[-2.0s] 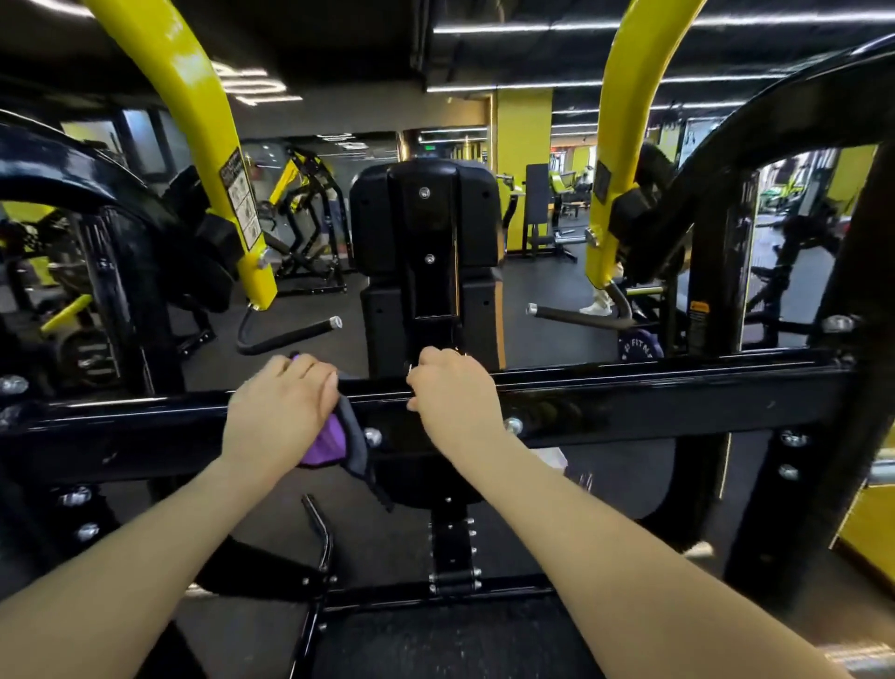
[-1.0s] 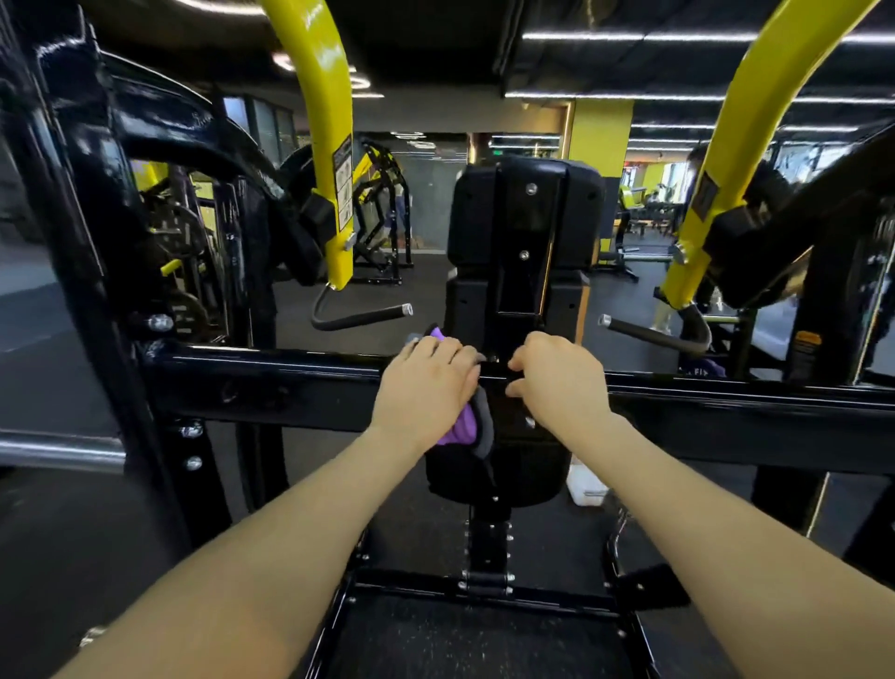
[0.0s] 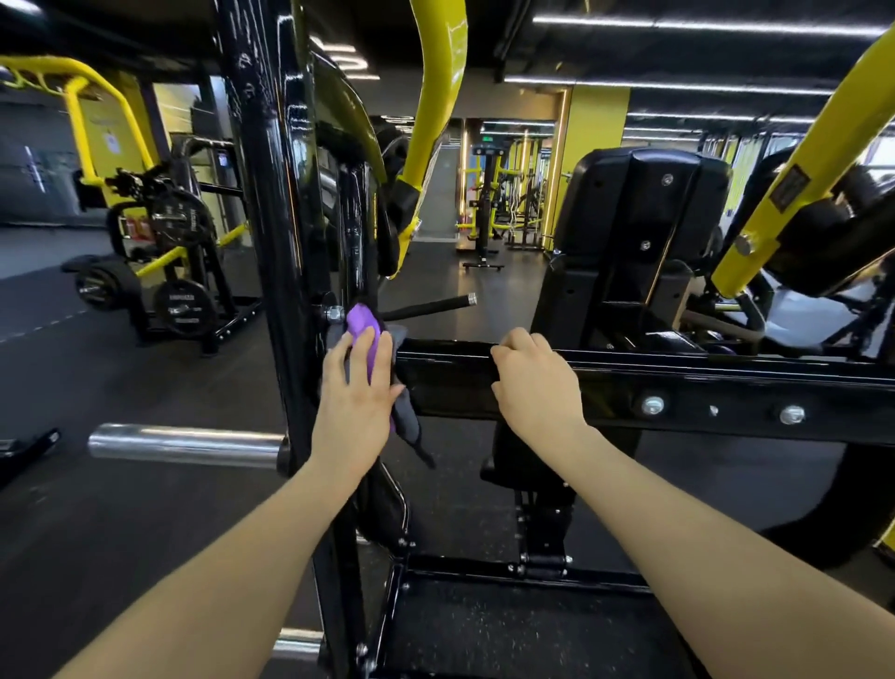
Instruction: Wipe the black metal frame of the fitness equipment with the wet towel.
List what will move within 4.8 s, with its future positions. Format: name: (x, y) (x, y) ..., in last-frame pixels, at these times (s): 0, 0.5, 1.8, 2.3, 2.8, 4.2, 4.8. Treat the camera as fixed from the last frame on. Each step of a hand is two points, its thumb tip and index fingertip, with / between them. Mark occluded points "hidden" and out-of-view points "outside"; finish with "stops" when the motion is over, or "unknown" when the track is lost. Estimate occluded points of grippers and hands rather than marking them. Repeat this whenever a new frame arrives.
purple and gray towel: (372, 364) (381, 389) (552, 362) (543, 377) (514, 380) (738, 394) (751, 395)
left hand: (392, 380)/(372, 337) (378, 380)/(352, 358) (564, 366)/(561, 341) (548, 406)/(541, 335) (512, 398)/(506, 340) (723, 414)/(748, 359) (756, 405)/(745, 348)
right hand: (502, 374)/(494, 351) (520, 369)/(505, 361) (633, 383)/(613, 348) (632, 391)/(614, 359) (654, 398)/(640, 359) (797, 440)/(793, 413) (843, 422)/(845, 390)

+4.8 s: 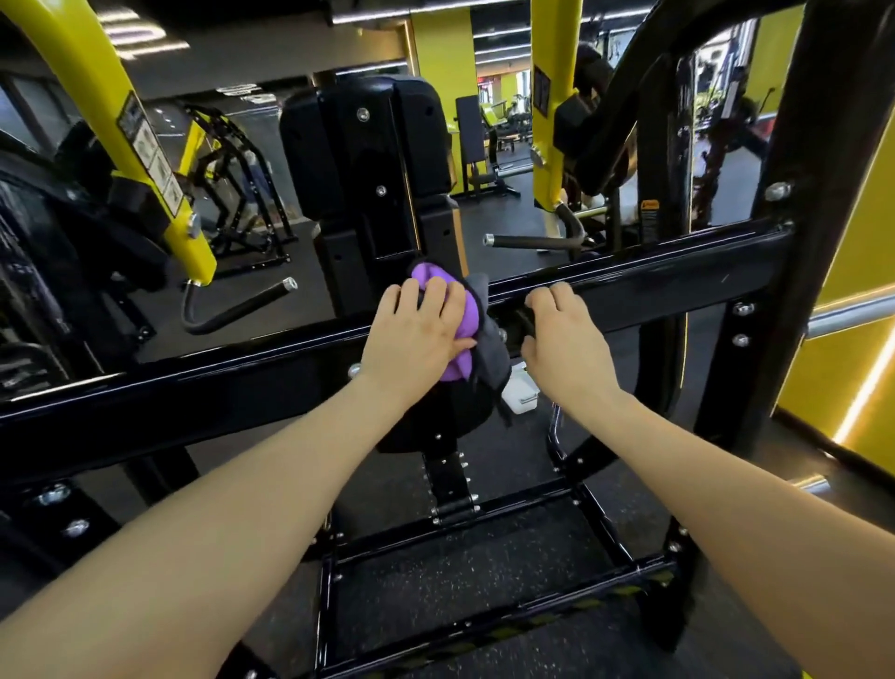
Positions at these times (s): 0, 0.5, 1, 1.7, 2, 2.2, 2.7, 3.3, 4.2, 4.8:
purple and gray towel: (461, 329) (460, 322) (544, 301) (586, 296) (580, 295) (642, 286) (620, 288) (748, 249) (726, 277) (717, 268)
left hand: (468, 338)/(444, 284) (468, 321)/(440, 285) (535, 339)/(544, 269) (579, 323)/(583, 256) (577, 323)/(571, 254) (628, 317)/(639, 248) (616, 315)/(615, 246) (741, 266)/(743, 225) (697, 291)/(730, 273) (689, 287)/(728, 254)
right hand: (535, 333)/(534, 300) (548, 345)/(545, 312) (611, 328)/(609, 299) (644, 309)/(652, 275) (654, 311)/(657, 279) (674, 305)/(674, 282) (704, 292)/(711, 262) (811, 263)/(821, 242) (823, 261)/(818, 241) (829, 284)/(819, 259)

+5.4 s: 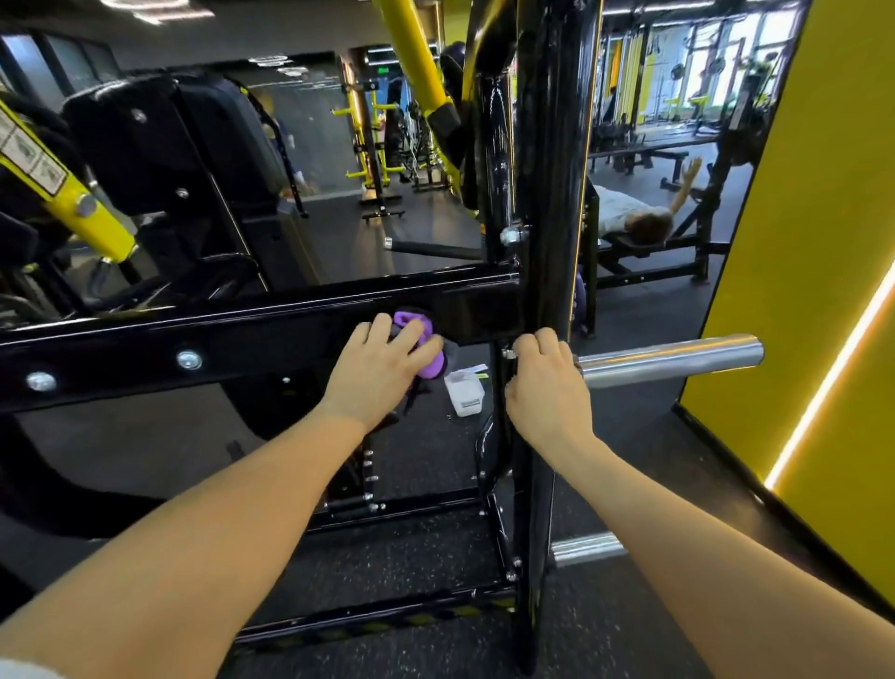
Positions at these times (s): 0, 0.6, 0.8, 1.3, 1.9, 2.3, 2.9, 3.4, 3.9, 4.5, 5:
purple and gray towel: (417, 347) (331, 380) (327, 455) (368, 582) (428, 615) (489, 608) (485, 610) (442, 619) (465, 615) (399, 626) (336, 638)
left hand: (391, 358)/(423, 334) (302, 413)/(309, 376) (321, 456)/(306, 416) (369, 570)/(356, 542) (433, 614)/(427, 585) (503, 602)/(491, 571) (500, 609)/(490, 570) (454, 618)/(444, 576) (474, 612)/(467, 573) (407, 620)/(409, 583) (336, 631)/(328, 612)
right hand: (519, 375)/(519, 348) (413, 411)/(424, 378) (406, 471)/(416, 435) (452, 582)/(459, 549) (498, 614)/(503, 596) (528, 594)/(545, 587) (527, 592)/(544, 590) (526, 593)/(543, 592) (511, 606)/(520, 597) (452, 599)/(449, 587) (414, 609)/(414, 603)

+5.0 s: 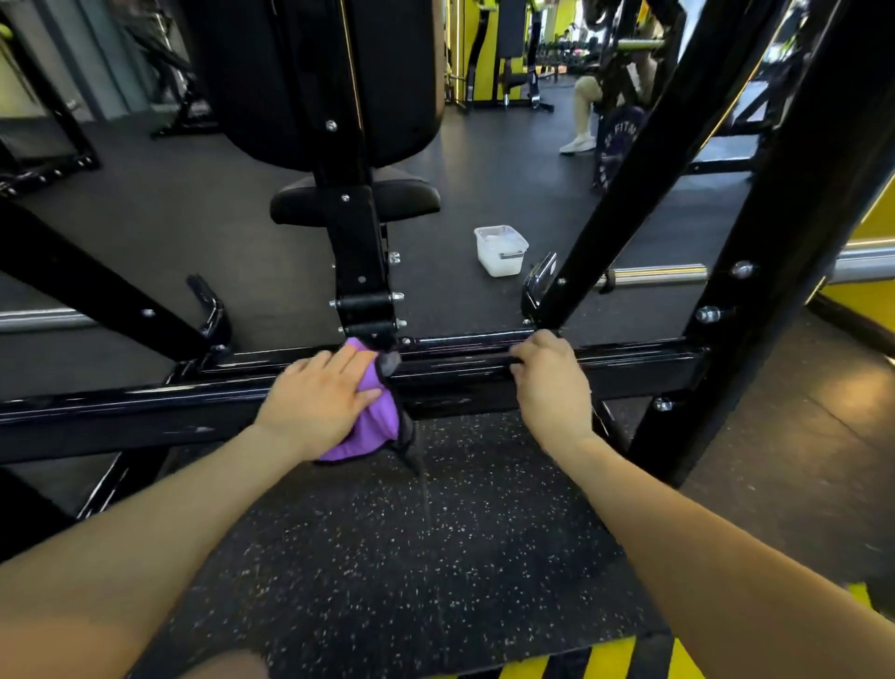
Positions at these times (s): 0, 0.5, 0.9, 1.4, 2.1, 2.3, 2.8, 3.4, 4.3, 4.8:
purple and gray towel: (369, 410) (420, 399) (425, 398) (279, 408) (317, 404) (246, 414) (153, 425) (44, 425) (233, 414) (443, 398)
left hand: (373, 391)/(354, 374) (403, 383)/(425, 339) (436, 375)/(427, 344) (274, 379)/(259, 371) (315, 385)/(301, 345) (237, 391)/(233, 356) (141, 397)/(136, 364) (12, 378)/(15, 400) (232, 371)/(221, 396) (454, 354)/(440, 365)
right hand: (525, 357)/(518, 357) (480, 373)/(480, 363) (477, 376)/(478, 365) (384, 382)/(379, 367) (370, 378)/(370, 375) (276, 390)/(275, 378) (185, 397)/(183, 384) (184, 405)/(175, 391) (268, 377)/(263, 374) (480, 366)/(474, 366)

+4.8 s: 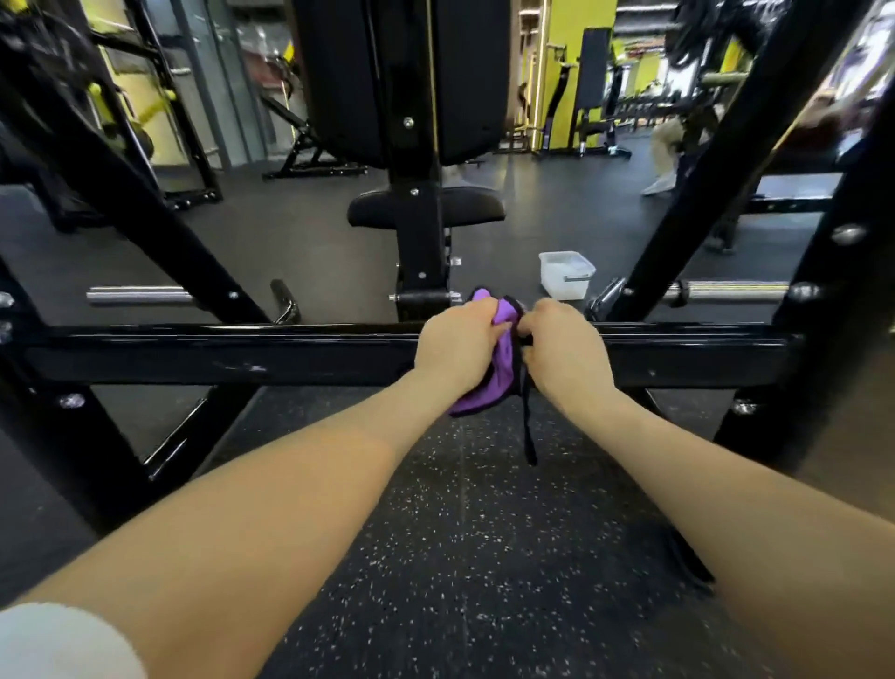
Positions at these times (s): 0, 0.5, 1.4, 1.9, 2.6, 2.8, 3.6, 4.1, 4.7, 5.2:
purple and gray towel: (492, 361) (700, 400) (786, 369) (673, 350) (574, 349) (612, 353) (473, 345) (414, 348) (210, 361) (271, 361)
left hand: (507, 315)/(492, 327) (707, 329)/(675, 346) (646, 332)/(651, 312) (560, 352)/(563, 320) (434, 365)/(434, 324) (429, 368)/(434, 327) (321, 378)/(309, 333) (274, 384)/(272, 333) (157, 401)/(144, 341) (147, 406)/(140, 343)
right hand: (534, 328)/(528, 333) (779, 369)/(769, 357) (752, 345)/(779, 313) (655, 360)/(680, 311) (571, 387)/(579, 319) (595, 387)/(613, 314) (466, 382)/(469, 313) (405, 372)/(410, 308) (211, 383)/(152, 341) (288, 387)/(224, 338)

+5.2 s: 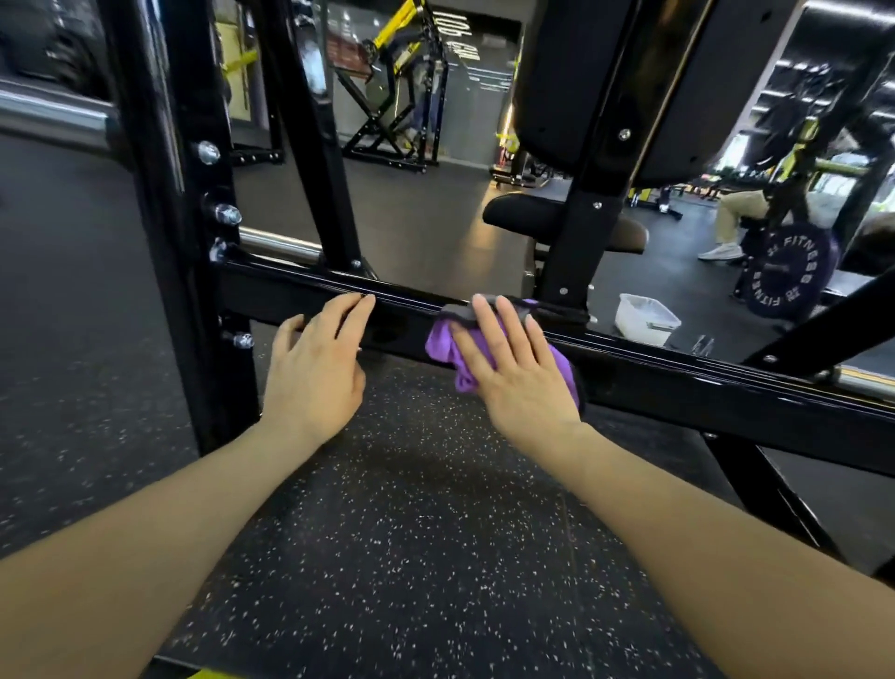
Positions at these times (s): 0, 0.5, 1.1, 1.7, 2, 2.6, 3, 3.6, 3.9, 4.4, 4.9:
purple and gray towel: (492, 350) (273, 297) (531, 370) (787, 442) outside outside (863, 536) outside outside outside outside
left hand: (347, 367)/(361, 296) (208, 367)/(194, 302) (410, 406)/(423, 351) (658, 481)/(687, 428) (748, 501)/(778, 457) (800, 502)/(837, 462) (783, 498)/(817, 454) (834, 503)/(867, 460) (842, 509)/(870, 465) outside outside
right hand: (493, 381)/(457, 314) (263, 324)/(208, 273) (522, 410)/(470, 384) (795, 479)/(730, 439) outside/(853, 480) outside (856, 499)/(857, 456) outside outside outside outside

